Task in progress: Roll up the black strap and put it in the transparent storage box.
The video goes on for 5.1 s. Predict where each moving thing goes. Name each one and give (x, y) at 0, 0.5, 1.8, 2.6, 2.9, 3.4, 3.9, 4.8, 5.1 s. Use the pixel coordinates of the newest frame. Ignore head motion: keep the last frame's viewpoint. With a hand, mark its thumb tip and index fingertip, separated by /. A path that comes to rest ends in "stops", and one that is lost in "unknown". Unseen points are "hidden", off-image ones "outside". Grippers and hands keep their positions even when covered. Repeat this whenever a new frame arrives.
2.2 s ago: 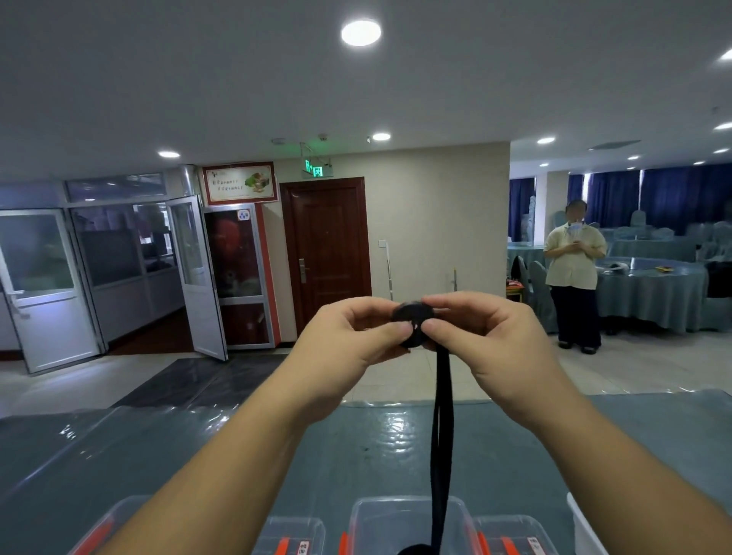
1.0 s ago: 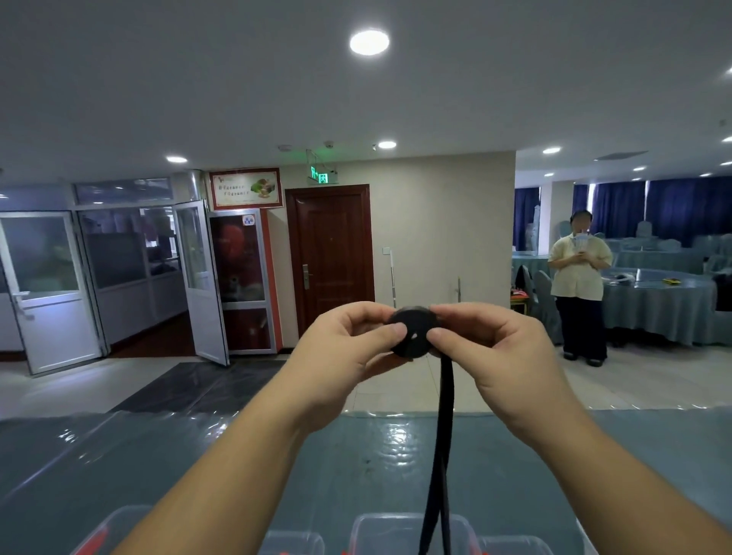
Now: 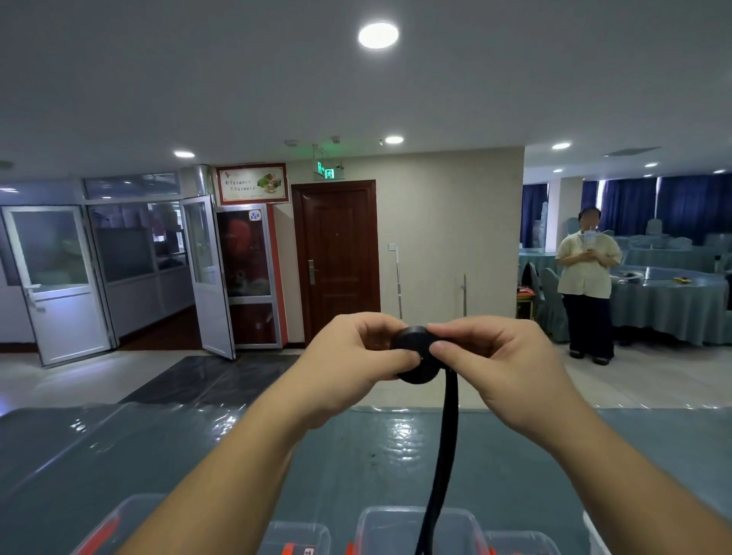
black strap: (422, 357) (425, 338) (433, 354) (437, 351) (435, 355) (431, 333) (434, 366) (430, 341) (434, 363)
left hand: (413, 358)/(421, 343) (410, 343)/(416, 326) (426, 352)/(431, 329) (425, 345)/(428, 325) (422, 347)/(429, 326) (422, 342)/(421, 320) (423, 362)/(428, 337) (422, 351)/(420, 324) (428, 372)/(429, 338)
right hand: (436, 346)/(426, 327) (442, 330)/(439, 309) (450, 344)/(444, 317) (457, 335)/(451, 310) (459, 339)/(451, 317) (463, 329)/(461, 305) (453, 343)/(446, 320) (461, 331)/(457, 304) (456, 340)/(449, 321)

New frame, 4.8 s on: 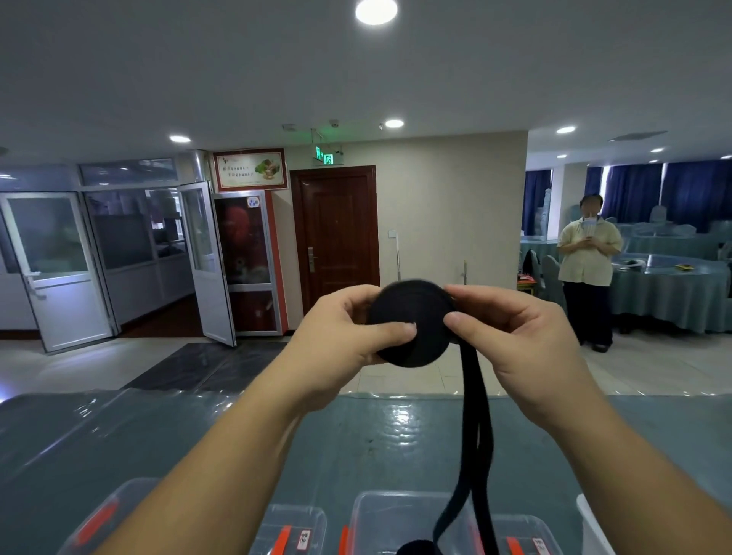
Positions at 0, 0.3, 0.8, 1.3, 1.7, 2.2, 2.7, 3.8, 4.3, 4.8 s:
black strap: (420, 327) (424, 350) (427, 346) (428, 375) (428, 389) (427, 381) (419, 377) (356, 327) (402, 372) (414, 392)
left hand: (411, 338)/(409, 311) (418, 360)/(419, 325) (416, 354)/(412, 327) (420, 379)/(424, 349) (421, 390)/(427, 356) (419, 378)/(423, 353) (408, 375)/(416, 318) (350, 318)/(346, 273) (392, 363)/(410, 313) (402, 382)/(419, 329)
right hand: (452, 317)/(448, 289) (446, 327)/(439, 307) (457, 328)/(451, 306) (447, 349)/(435, 329) (444, 357)/(436, 343) (451, 355)/(442, 331) (452, 346)/(435, 324) (471, 393)/(478, 389) (433, 329)/(420, 305) (423, 344)/(414, 338)

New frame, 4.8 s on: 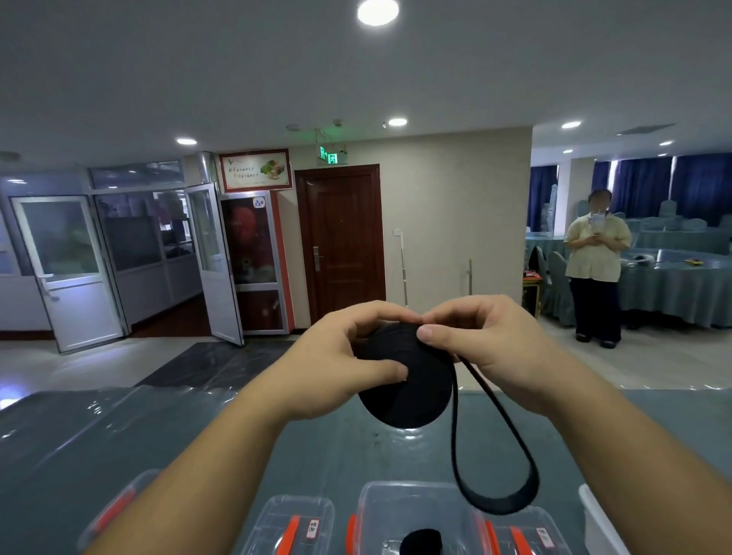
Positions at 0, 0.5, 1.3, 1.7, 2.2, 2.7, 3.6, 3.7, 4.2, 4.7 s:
black strap: (413, 377) (413, 355) (419, 360) (422, 367) (416, 341) (422, 364) (465, 456) (466, 480) outside (428, 542)
left hand: (402, 368)/(418, 319) (398, 358)/(401, 331) (410, 367)/(412, 338) (416, 372)/(414, 339) (413, 351)/(408, 325) (426, 374)/(416, 346) (476, 460)/(463, 445) (476, 483)/(466, 471) (426, 543)/(430, 547) (401, 530)/(409, 525)
right hand: (421, 332)/(413, 327) (446, 330)/(438, 310) (455, 338)/(447, 314) (454, 339)/(448, 315) (466, 338)/(459, 320) (475, 359)/(460, 338) (515, 469)/(516, 458) (508, 499)/(513, 479) outside/(480, 546) (449, 535)/(446, 523)

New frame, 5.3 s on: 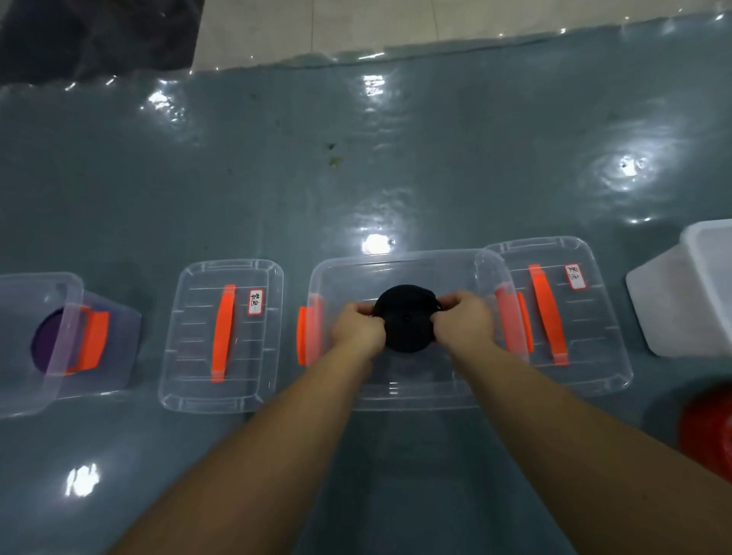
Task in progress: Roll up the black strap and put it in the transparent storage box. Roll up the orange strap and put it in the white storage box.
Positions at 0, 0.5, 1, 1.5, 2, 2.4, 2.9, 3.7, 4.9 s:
orange strap: (709, 433) (709, 433) (709, 433) (709, 433) (709, 433) (709, 433) (709, 433) outside outside
left hand: (380, 325)/(380, 309) (372, 323)/(387, 297) (388, 329)/(394, 291) (397, 344)/(408, 320) (600, 459)/(600, 420) outside outside outside unknown
right hand: (439, 323)/(433, 304) (443, 322)/(439, 307) (440, 321)/(442, 305) (453, 339)/(456, 311) (695, 480)/(681, 447) outside outside outside unknown

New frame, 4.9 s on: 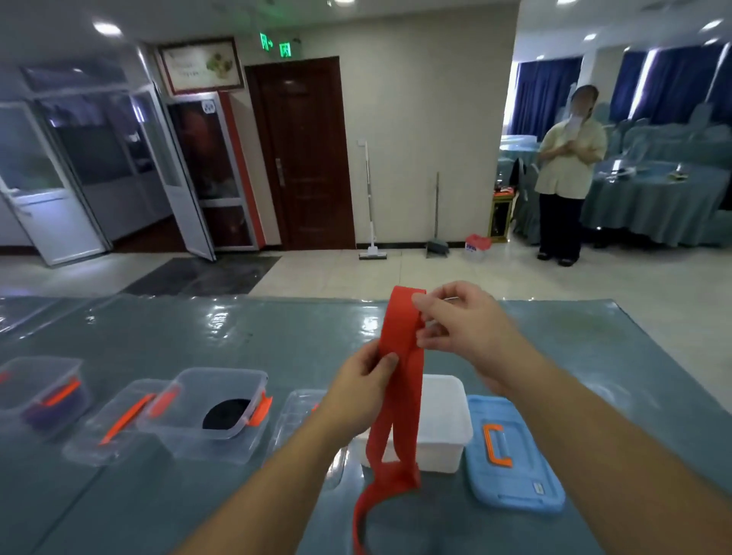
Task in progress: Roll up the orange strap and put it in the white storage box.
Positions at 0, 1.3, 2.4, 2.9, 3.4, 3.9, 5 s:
orange strap: (400, 389) (407, 254) (407, 246) (419, 257) (419, 251) (413, 244) (411, 240)
left hand: (392, 354)/(406, 349) (367, 171)/(400, 83) (371, 123)/(393, 101) (370, 161)/(389, 130) (369, 167)/(378, 139) (388, 178)/(372, 165) (376, 165)/(387, 161)
right hand: (412, 298)/(426, 303) (387, 131)/(368, 150) (394, 150)/(377, 153) (406, 142)/(383, 149) (406, 150)/(400, 149) (399, 158)/(398, 139) (385, 191)/(395, 153)

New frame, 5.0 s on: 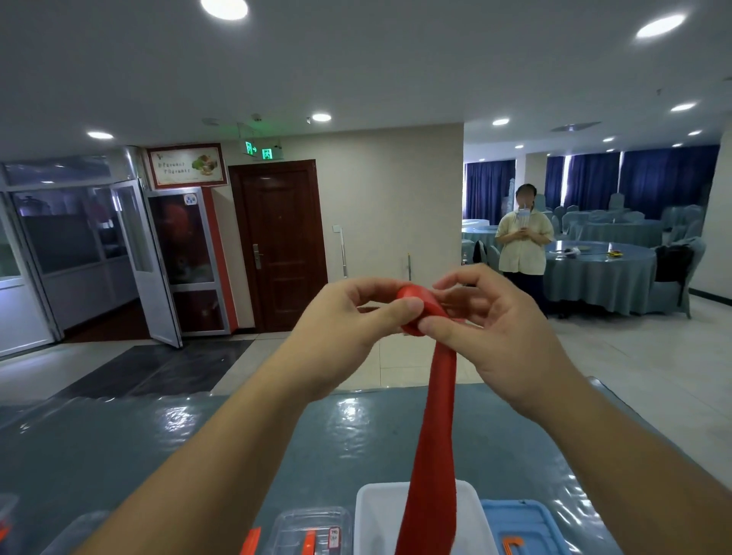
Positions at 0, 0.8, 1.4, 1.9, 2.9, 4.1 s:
orange strap: (440, 360) (423, 314) (420, 264) (421, 269) (408, 286) (415, 288)
left hand: (412, 299)/(417, 291) (413, 318)/(419, 289) (408, 269)/(411, 255) (407, 270)/(414, 259) (403, 303)/(404, 276) (408, 284)/(409, 269)
right hand: (423, 324)/(430, 289) (428, 318)/(420, 289) (436, 273)/(428, 237) (437, 276)/(426, 238) (425, 279)/(417, 254) (430, 283)/(421, 254)

